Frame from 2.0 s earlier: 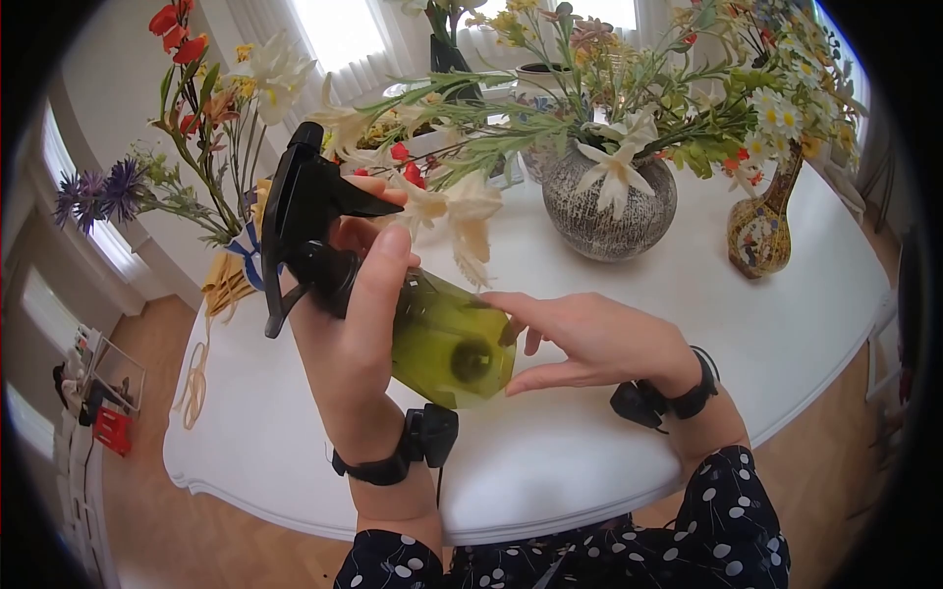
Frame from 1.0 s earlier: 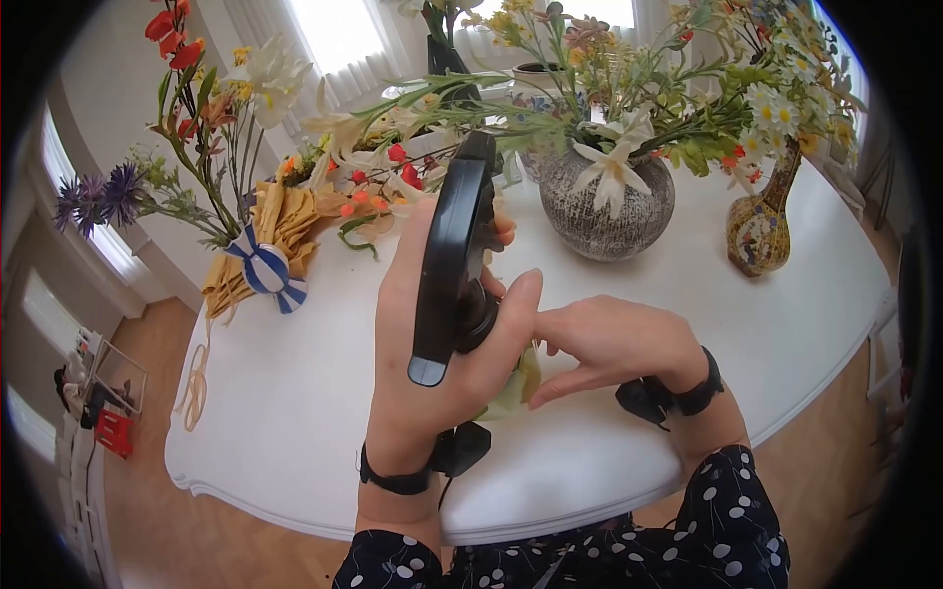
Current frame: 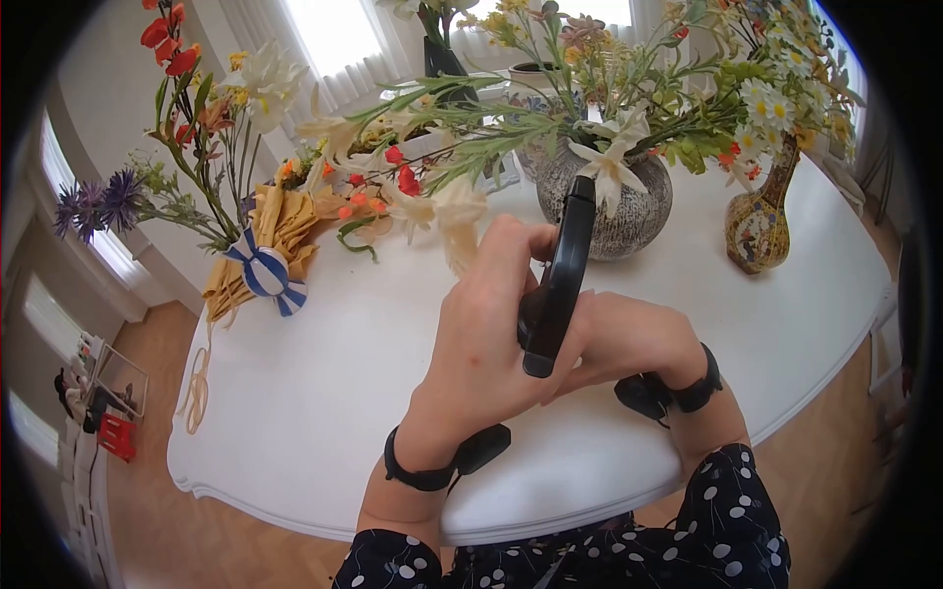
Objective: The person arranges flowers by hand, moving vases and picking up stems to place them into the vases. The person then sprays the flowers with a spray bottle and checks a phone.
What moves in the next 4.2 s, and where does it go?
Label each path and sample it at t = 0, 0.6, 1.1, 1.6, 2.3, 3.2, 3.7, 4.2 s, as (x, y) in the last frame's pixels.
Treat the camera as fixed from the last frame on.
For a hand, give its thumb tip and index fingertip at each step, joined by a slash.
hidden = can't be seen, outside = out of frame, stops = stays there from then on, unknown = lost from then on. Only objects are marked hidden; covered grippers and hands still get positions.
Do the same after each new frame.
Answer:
green spray bottle with black trigger: (542, 314) (563, 324) (567, 328) (568, 335) (570, 332) (551, 302) (571, 296) (623, 283)
left hand: (574, 304)/(554, 236) (594, 314)/(585, 252) (593, 317)/(590, 248) (595, 323)/(592, 264) (599, 324)/(596, 248) (615, 315)/(567, 205) (628, 302)/(543, 199) (647, 352)/(568, 203)
right hand: (552, 398)/(538, 353) (554, 396)/(540, 354) (557, 393)/(542, 356) (558, 397)/(542, 356) (558, 397)/(540, 352) (561, 365)/(538, 212) (557, 347)/(570, 186) (587, 278)/(612, 159)

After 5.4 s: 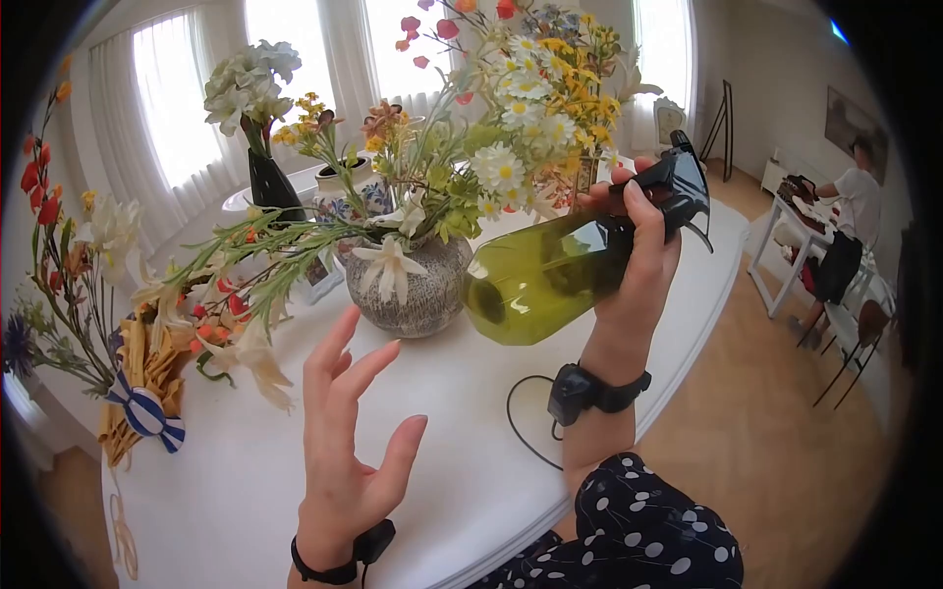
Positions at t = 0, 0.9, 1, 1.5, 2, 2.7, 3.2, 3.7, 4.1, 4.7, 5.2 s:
green spray bottle with black trigger: (579, 258) (594, 256) (593, 253) (580, 248) (576, 245) (585, 232) (576, 267) (575, 303) (571, 283) (733, 272) (642, 225)
left hand: (416, 419)/(393, 349) (403, 418)/(380, 348) (406, 417)/(380, 349) (404, 418)/(381, 346) (403, 416)/(381, 348) (404, 414)/(385, 350) (401, 417)/(381, 351) (398, 417)/(382, 353) (388, 413)/(366, 352) (242, 581)/(281, 544) outside
right hand: (637, 189)/(636, 158) (681, 180)/(649, 156) (681, 177)/(648, 151) (665, 176)/(639, 154) (658, 172)/(631, 150) (652, 169)/(627, 158) (639, 175)/(613, 162) (647, 190)/(603, 166) (636, 179)/(616, 152) (742, 303)/(710, 191) (703, 284)/(673, 171)

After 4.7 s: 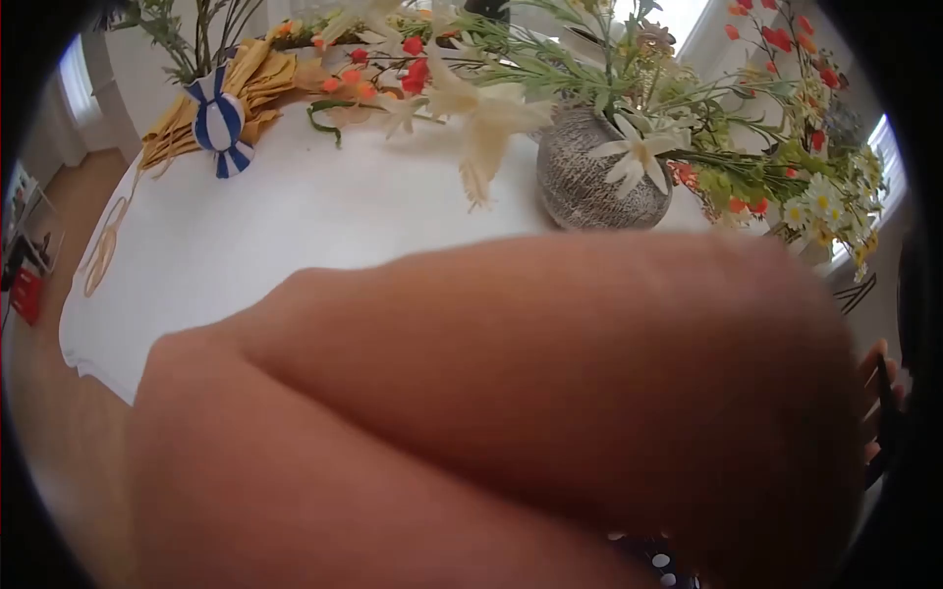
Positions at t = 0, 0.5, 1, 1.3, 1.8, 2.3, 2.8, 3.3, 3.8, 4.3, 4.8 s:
green spray bottle with black trigger: (878, 427) (873, 350) (768, 373) (771, 377) (768, 376) (768, 373) stops
left hand: outside/(733, 505) outside/(627, 582) outside outside outside outside outside outside outside outside outside
right hand: (879, 448)/(896, 371) (875, 419)/(900, 343) (882, 397)/(892, 327) (880, 408)/(885, 333) (879, 407)/(885, 330) (876, 403)/(884, 328) (874, 407)/(881, 332) (876, 402)/(883, 324) (874, 397)/(881, 318) (875, 394)/(881, 310) (872, 403)/(880, 327)

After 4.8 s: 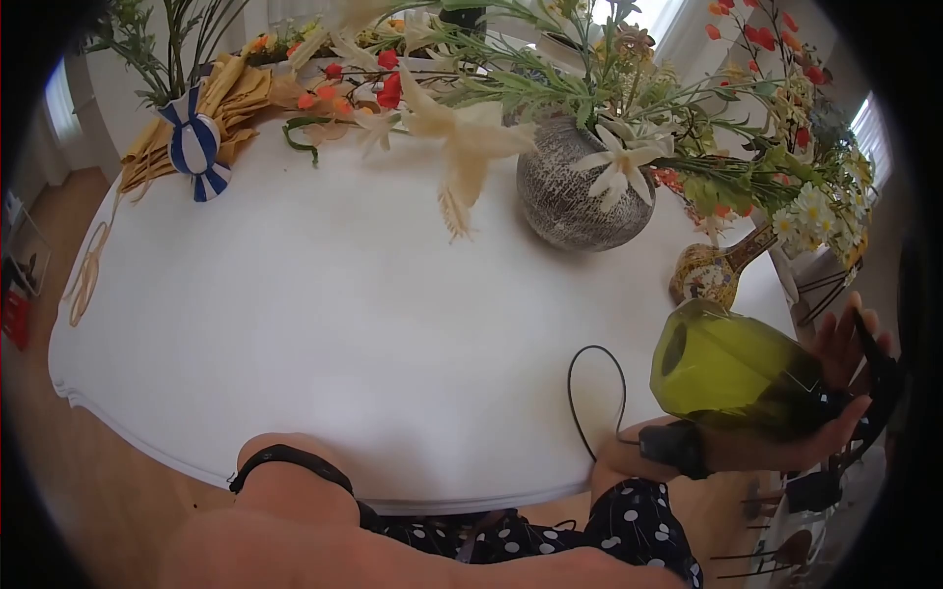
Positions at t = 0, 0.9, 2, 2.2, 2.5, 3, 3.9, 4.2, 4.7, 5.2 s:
green spray bottle with black trigger: (756, 378) (755, 376) (755, 377) (756, 380) (769, 392) (818, 368) (808, 250) (797, 260) (801, 269) (790, 275)
right hand: (864, 408)/(872, 330) (862, 400)/(864, 324) (868, 410)/(878, 332) (870, 408)/(882, 337) (869, 432)/(885, 353) (879, 375)/(884, 353) (843, 198)/(838, 198) (831, 210)/(825, 208) (841, 229)/(836, 225) (830, 244)/(825, 245)

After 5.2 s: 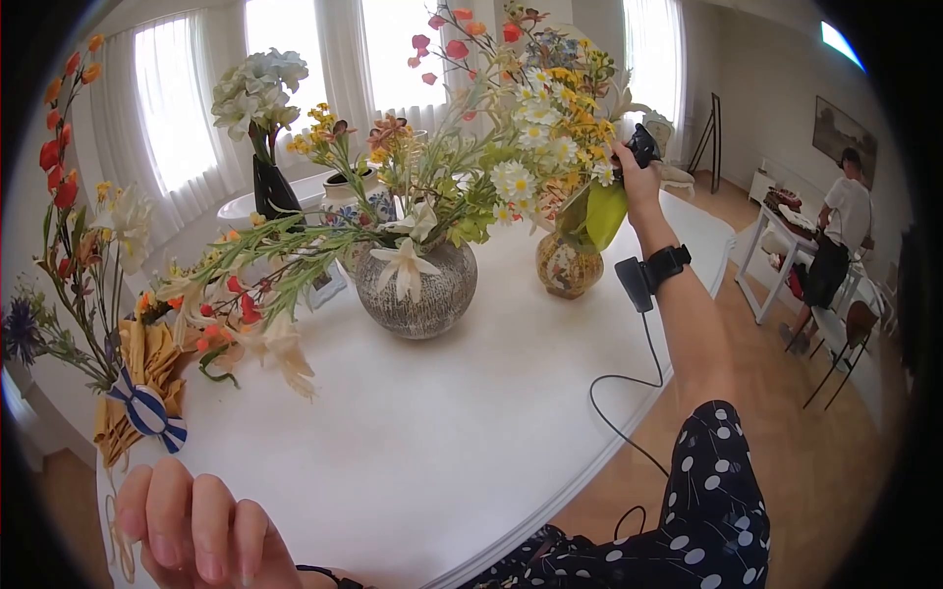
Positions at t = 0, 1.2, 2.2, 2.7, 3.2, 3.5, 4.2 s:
green spray bottle with black trigger: (607, 200) (578, 241) (497, 350) (388, 377) stops
left hand: (151, 561)/(129, 540) (140, 549)/(125, 525) (133, 539)/(123, 529) (132, 538)/(115, 514) (117, 536)/(98, 516) (120, 535)/(101, 515) (123, 529)/(103, 510)
right hand: (617, 144)/(617, 147) (587, 187)/(588, 183) (474, 313)/(463, 286) (362, 343)/(355, 312) (344, 333)/(342, 311) (341, 340)/(339, 318) (345, 345)/(347, 323)

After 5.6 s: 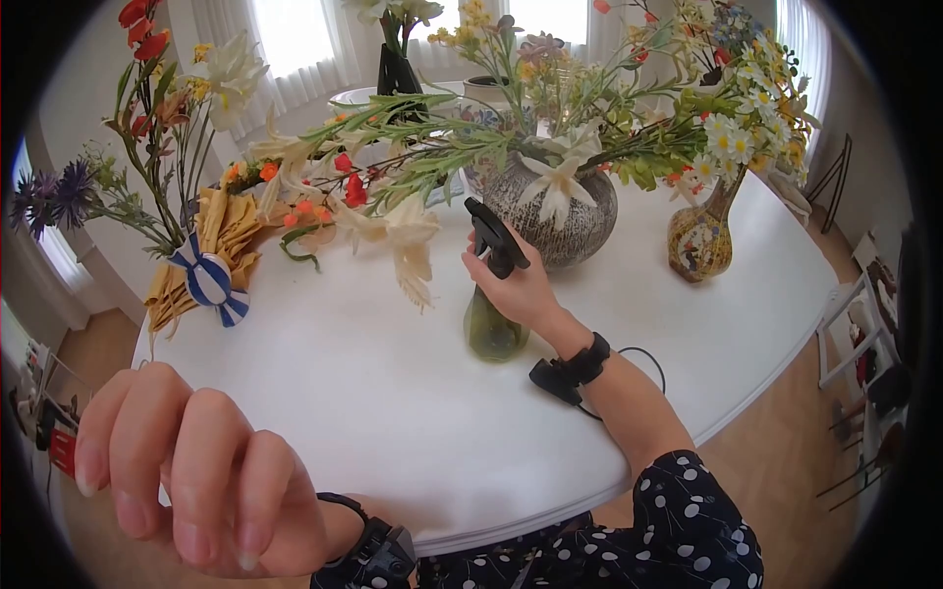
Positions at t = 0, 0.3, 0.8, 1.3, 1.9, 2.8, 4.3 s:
green spray bottle with black trigger: (497, 302) (495, 302) (488, 301) (486, 304) (479, 302) (405, 334) (260, 339)
left hand: (103, 470)/(96, 460) (98, 478)/(93, 469) (122, 469)/(96, 425) (117, 409)/(128, 438) (382, 332)/(386, 319) (426, 354)/(389, 317) (509, 564)/(518, 563)
right hand: (467, 260)/(473, 240) (466, 258)/(471, 236) (462, 259)/(468, 229) (462, 259)/(465, 228) (455, 268)/(466, 240) (423, 372)/(403, 294) (438, 362)/(413, 321)

